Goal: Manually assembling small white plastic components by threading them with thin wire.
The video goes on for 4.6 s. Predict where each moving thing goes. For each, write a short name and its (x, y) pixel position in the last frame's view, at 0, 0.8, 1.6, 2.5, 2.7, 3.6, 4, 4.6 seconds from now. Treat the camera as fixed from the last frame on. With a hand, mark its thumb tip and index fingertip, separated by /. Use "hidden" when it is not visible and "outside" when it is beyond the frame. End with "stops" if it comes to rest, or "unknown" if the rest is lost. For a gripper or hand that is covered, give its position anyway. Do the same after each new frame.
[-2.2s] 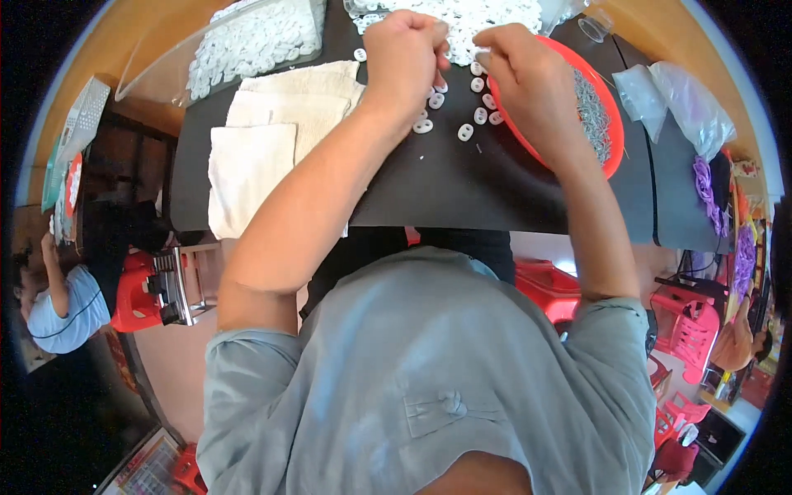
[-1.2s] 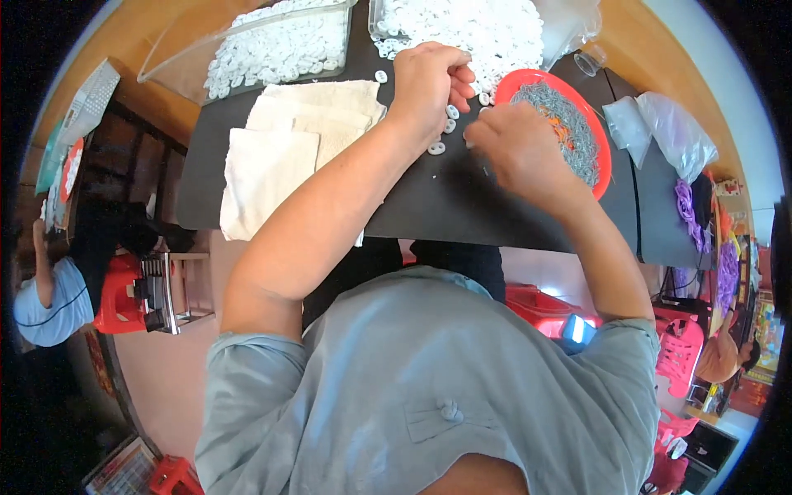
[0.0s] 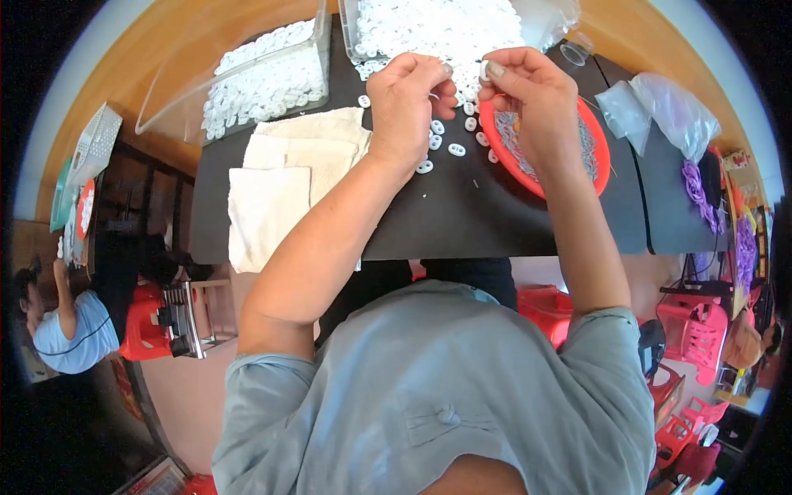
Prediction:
white oval two-hole plastic shell: (484, 71) (479, 83) (475, 85) (475, 88) (472, 86) (484, 100) (485, 102) hidden
small white plastic insert: hidden hidden hidden (464, 84) (464, 84) (476, 103) (478, 106) hidden
left hand: (442, 67)/(448, 72) (460, 84)/(457, 92) (459, 90)/(456, 98) (462, 88)/(461, 97) (457, 83)/(458, 94) (495, 113)/(490, 91) (501, 119)/(486, 97) (440, 99)/(429, 94)
right hand: (490, 70)/(484, 65) (487, 80)/(478, 72) (484, 84)/(481, 77) (489, 78)/(474, 76) (487, 80)/(475, 82) (496, 91)/(496, 109) (495, 94)/(492, 109) outside

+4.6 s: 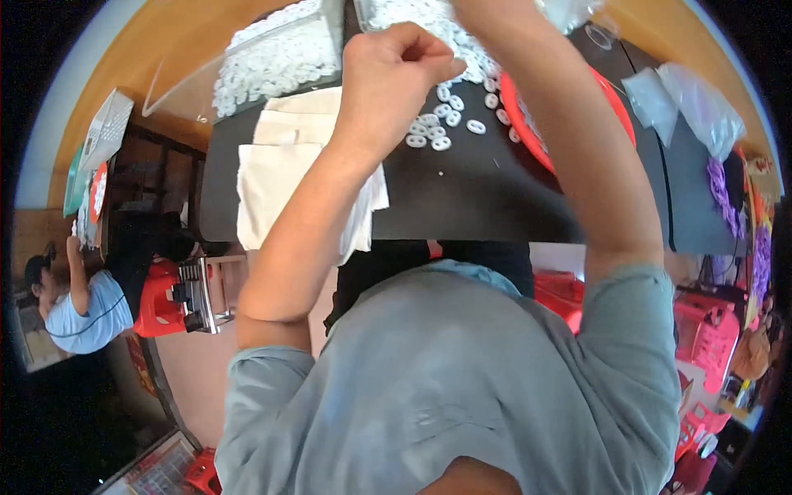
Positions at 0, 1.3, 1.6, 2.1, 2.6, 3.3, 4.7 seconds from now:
small white two-hole plastic insert: hidden hidden hidden hidden (396, 121) hidden (478, 76)
thin metal wire spring: hidden (497, 78) (480, 67) hidden hidden hidden (484, 72)
left hand: (461, 74)/(449, 68) (487, 78)/(481, 95) (470, 68)/(465, 84) (433, 119)/(430, 112) (403, 132)/(406, 117) (405, 126)/(400, 118) (473, 70)/(472, 79)
right hand: outside (510, 92)/(499, 77) (495, 75)/(482, 61) (506, 79)/(501, 73) (503, 84)/(499, 79) (496, 87)/(491, 85) (491, 69)/(491, 76)

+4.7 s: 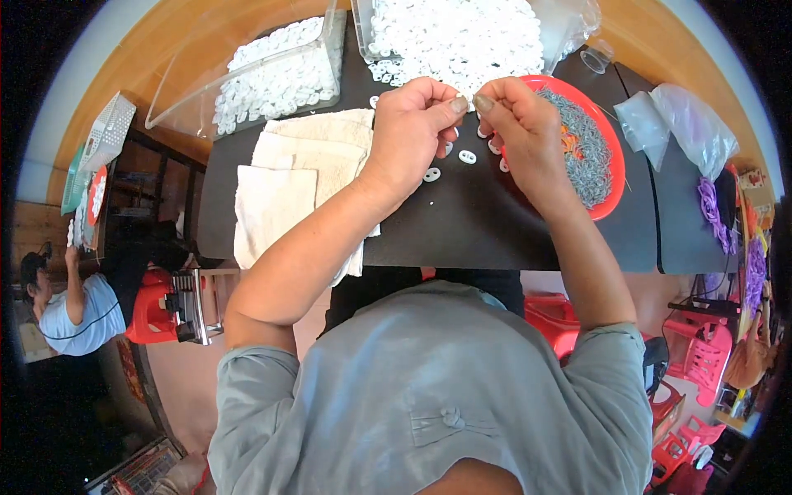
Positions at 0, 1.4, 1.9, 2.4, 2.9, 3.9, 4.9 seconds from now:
left hand: (463, 99)/(462, 109) (464, 106)/(460, 116) (462, 107)/(458, 116) (462, 110)/(456, 120) (462, 110)/(459, 119) (457, 110)/(455, 113) (408, 98)/(414, 106)
right hand: (481, 98)/(480, 106) (479, 103)/(478, 107) (478, 105)/(477, 109) (479, 105)/(480, 108) (479, 107)/(480, 107) (477, 114)/(480, 107) (422, 122)/(436, 108)

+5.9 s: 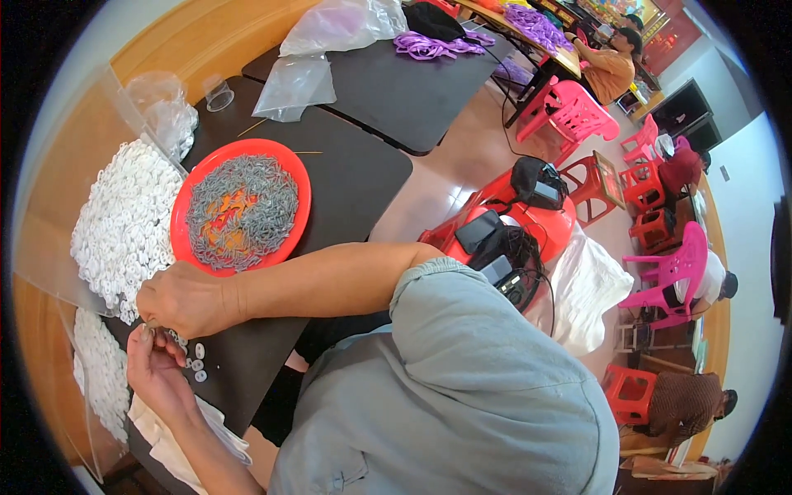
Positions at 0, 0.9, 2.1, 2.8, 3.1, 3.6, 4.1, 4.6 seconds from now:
left hand: (141, 330)/(150, 324) (154, 311)/(160, 308) (157, 311)/(162, 314) (155, 313)/(162, 308) (157, 311)/(162, 309) (161, 311)/(166, 310) (151, 312)/(156, 311) (137, 310)/(156, 299)
right hand: (156, 330)/(155, 315) (160, 294)/(161, 291) (165, 299)/(162, 294) (162, 300)/(160, 297) (162, 300)/(161, 297) (162, 299)/(161, 295) (159, 304)/(154, 299) (162, 291)/(156, 290)

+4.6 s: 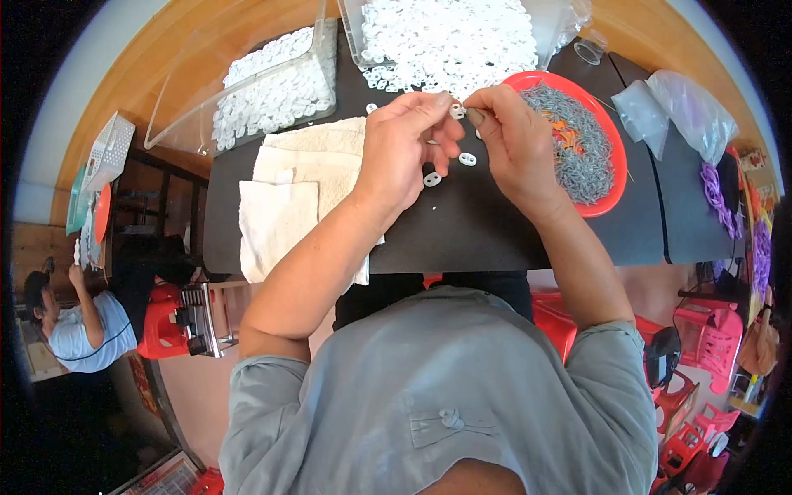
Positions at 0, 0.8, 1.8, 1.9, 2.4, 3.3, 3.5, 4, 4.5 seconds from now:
thin metal wire spring: (464, 108) (463, 111) (459, 112) stops
left hand: (440, 91)/(457, 107) (449, 106)/(456, 116) (455, 115)/(455, 118) (452, 113)/(450, 121) (451, 125)/(445, 131) stops
right hand: (475, 110)/(475, 103) (479, 122)/(475, 109) (474, 116)/(475, 107) (471, 120)/(472, 110) (463, 123)/(462, 114) (467, 126)/(464, 115) (468, 126)/(465, 117) (464, 125)/(461, 119) (465, 118)/(465, 115)

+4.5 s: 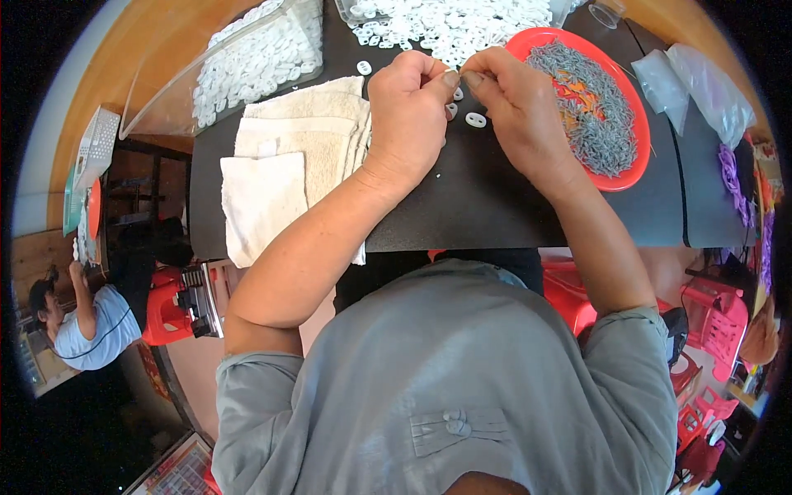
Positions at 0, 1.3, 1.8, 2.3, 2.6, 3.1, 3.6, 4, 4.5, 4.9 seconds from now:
white oval two-hole plastic shell: (475, 120) (475, 120) (475, 120) (475, 120) (470, 122) (462, 124) (469, 54) (465, 57) stops
left hand: (453, 77)/(448, 89) (454, 81)/(451, 91) (451, 72)/(446, 83) (435, 46)/(436, 52) (434, 51)/(440, 55) (440, 54)/(444, 63) (443, 57)/(445, 66) (444, 59)/(447, 72) stops
right hand: (472, 74)/(471, 70) (471, 81)/(470, 77) (468, 70)/(466, 65) (492, 103)/(491, 99) (481, 118)/(485, 115) (479, 120)/(478, 114) (480, 48)/(472, 50) (476, 52)/(469, 52) stops

